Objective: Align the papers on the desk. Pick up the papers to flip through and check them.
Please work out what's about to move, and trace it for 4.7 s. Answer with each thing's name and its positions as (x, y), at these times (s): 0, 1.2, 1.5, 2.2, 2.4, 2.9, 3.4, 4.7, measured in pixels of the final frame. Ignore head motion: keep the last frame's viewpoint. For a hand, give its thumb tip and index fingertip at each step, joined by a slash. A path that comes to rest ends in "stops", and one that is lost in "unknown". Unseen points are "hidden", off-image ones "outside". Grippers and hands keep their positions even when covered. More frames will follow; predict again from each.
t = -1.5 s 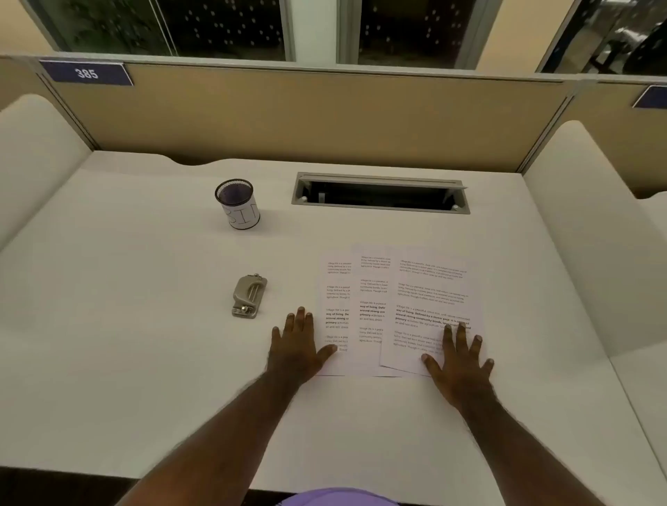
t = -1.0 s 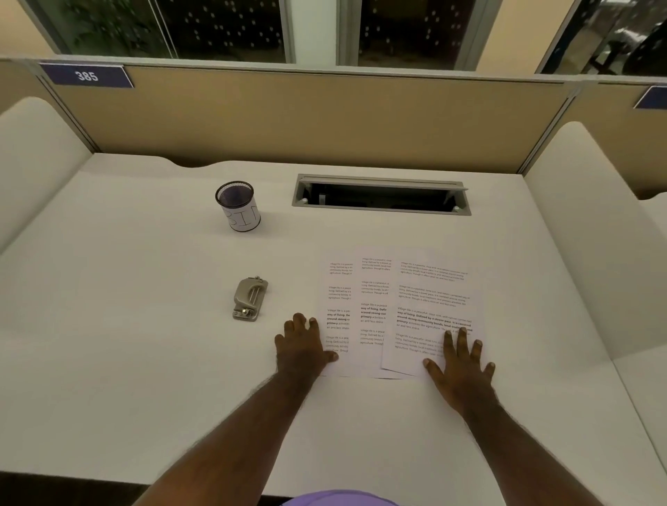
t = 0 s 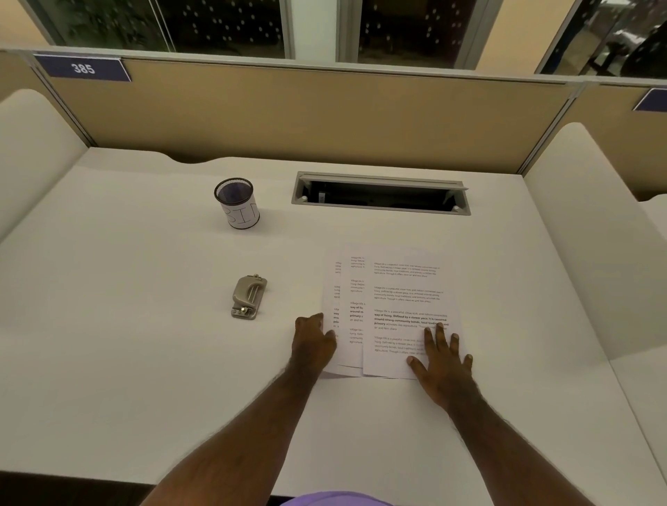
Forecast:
stack of printed papers: (394, 313) (382, 322) (374, 272) (391, 278) (389, 277) (374, 267) (379, 281) (383, 288)
left hand: (330, 332)/(326, 322) (334, 336)/(337, 316) (334, 267)/(334, 252) (361, 269)/(361, 251) (359, 267)/(358, 252) (339, 263)/(342, 258) (301, 261)/(310, 257) (338, 310)/(341, 296)
right hand: (411, 356)/(430, 328) (415, 325)/(413, 319) (411, 297)/(408, 288) (413, 289)/(416, 272) (411, 288)/(414, 273) (416, 295)/(444, 276) (434, 309)/(432, 294) (410, 309)/(411, 291)

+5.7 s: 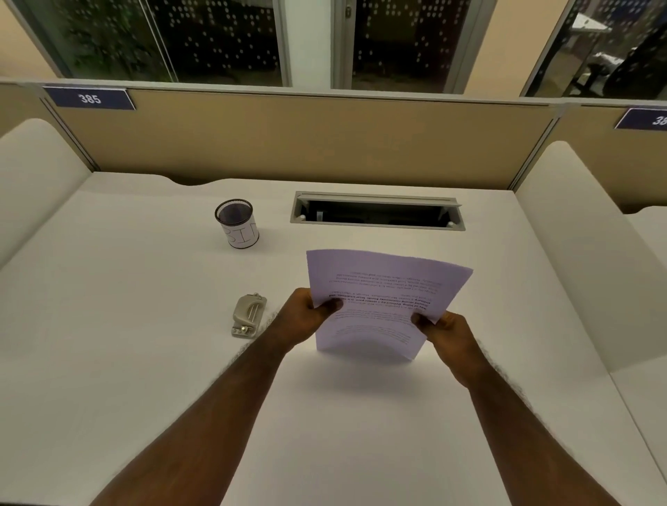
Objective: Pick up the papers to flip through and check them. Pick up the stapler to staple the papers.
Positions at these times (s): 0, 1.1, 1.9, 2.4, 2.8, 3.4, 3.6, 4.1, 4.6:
stack of printed papers: (379, 303) (366, 299) (349, 287) (363, 324) (366, 324) (367, 318) (360, 322) stops
metal hole punch (stapler): (248, 315) (248, 315) (248, 315) (248, 315) (248, 315) (258, 306) (271, 309) (281, 316) (285, 318)
left hand: (340, 297)/(345, 289) (308, 303)/(310, 294) (311, 324)/(312, 310) (335, 374)/(340, 373) (245, 312)/(237, 305) (258, 306)/(254, 314) (271, 307)/(269, 315) (283, 313)/(280, 321) (286, 313)/(283, 321)
right hand: (411, 314)/(408, 305) (427, 315)/(424, 308) (407, 320)/(423, 326) (394, 339)/(392, 330) (403, 339)/(398, 329) (399, 341)/(395, 334) (395, 341)/(390, 333) stops

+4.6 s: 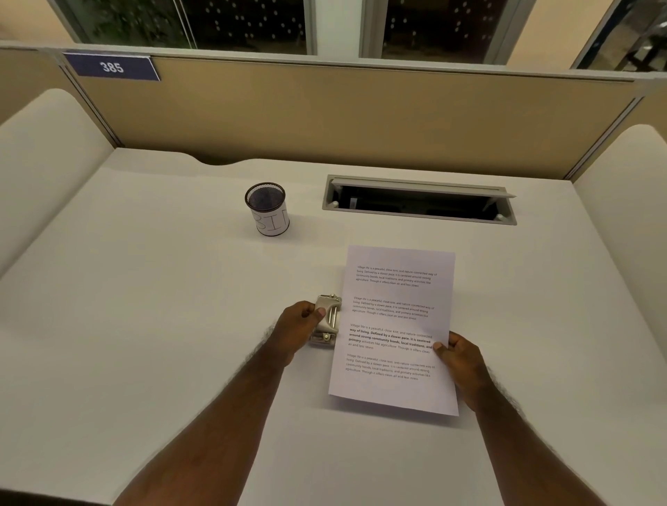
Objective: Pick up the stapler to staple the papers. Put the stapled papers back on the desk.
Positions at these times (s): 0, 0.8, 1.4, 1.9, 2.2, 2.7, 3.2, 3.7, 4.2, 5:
stack of printed papers: (396, 326) (391, 328) (392, 329) (392, 328) (395, 330) (407, 338) (435, 302) (442, 293) (441, 276) (505, 289)
metal hole punch (stapler): (326, 320) (338, 321) (338, 320) (339, 320) (321, 313) (287, 317) stops
left hand: (322, 311)/(319, 320) (339, 311)/(331, 309) (343, 318)/(336, 319) (345, 316)/(339, 319) (323, 307)/(315, 313) (282, 308)/(276, 321) (384, 292)/(372, 267) (387, 282)/(399, 274) (377, 272)/(387, 269) (451, 275)/(442, 262)
right hand: (435, 346)/(430, 336) (431, 345)/(425, 336) (431, 345)/(425, 335) (432, 345)/(426, 336) (437, 348)/(430, 337) (446, 356)/(440, 347) (480, 330)/(474, 312) (481, 316)/(477, 308) (487, 305)/(481, 294) (554, 297)/(560, 281)

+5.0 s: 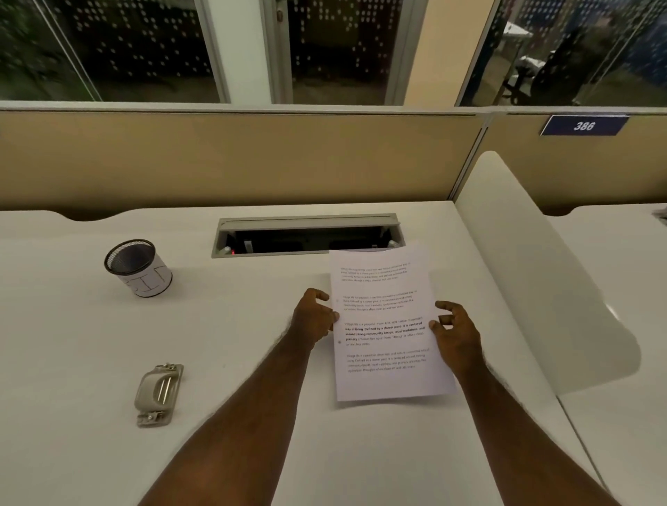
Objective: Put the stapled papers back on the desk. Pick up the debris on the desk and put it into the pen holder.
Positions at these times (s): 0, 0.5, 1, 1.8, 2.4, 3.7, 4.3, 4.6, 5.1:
left hand: (336, 316)/(328, 302) (347, 322)/(346, 310) (351, 323)/(346, 307) (179, 402)/(192, 381) (190, 426)/(199, 405) (180, 456)/(189, 444) (183, 456)/(193, 442) (181, 380)/(178, 388) (100, 267)/(107, 275)
right hand: (432, 322)/(436, 306) (439, 326)/(440, 311) (422, 345)/(427, 323) (273, 379)/(262, 358) (245, 377)/(223, 364) (242, 397)/(241, 396) (245, 396)/(244, 399) (220, 356)/(227, 367) (161, 263)/(173, 275)

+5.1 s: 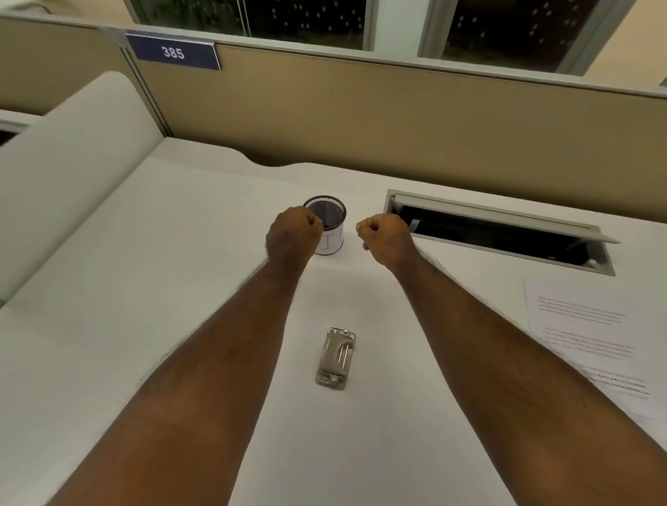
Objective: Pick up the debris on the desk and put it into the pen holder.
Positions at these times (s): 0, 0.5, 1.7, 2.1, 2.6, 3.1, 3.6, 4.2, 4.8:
left hand: (310, 219)/(309, 227) (309, 200)/(312, 200) (293, 361)/(288, 332) stops
right hand: (363, 228)/(367, 243) (335, 203)/(326, 203) (394, 424)/(394, 399) (384, 398)/(389, 401) (389, 393)/(389, 394) (393, 397)/(398, 410) (427, 394)/(420, 402) (359, 222)/(356, 234) (328, 202)/(329, 201)

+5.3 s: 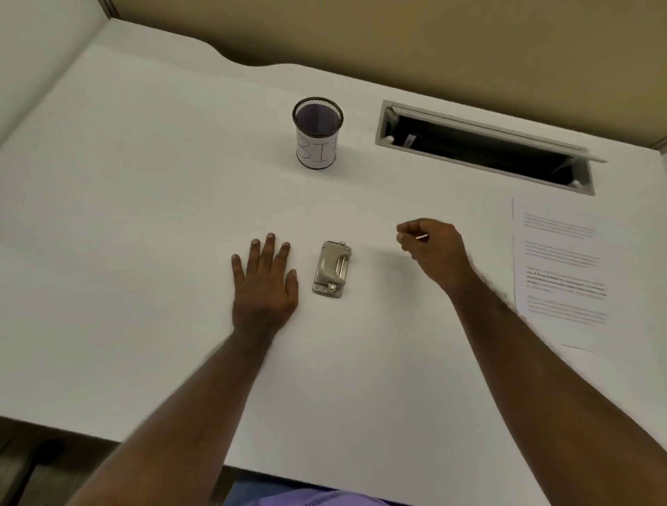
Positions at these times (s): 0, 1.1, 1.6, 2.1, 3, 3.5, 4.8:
left hand: (288, 273)/(282, 247) (288, 274)/(282, 246) (288, 273)/(282, 245) (288, 274)/(282, 244) (290, 274)/(283, 246) (294, 270)/(286, 244) (289, 261)/(282, 233)
right hand: (401, 237)/(398, 233) (382, 304)/(382, 302) (405, 194)/(399, 202) (340, 101)/(337, 114) (378, 169)/(373, 166) (403, 254)/(398, 247) (324, 168)/(323, 162)

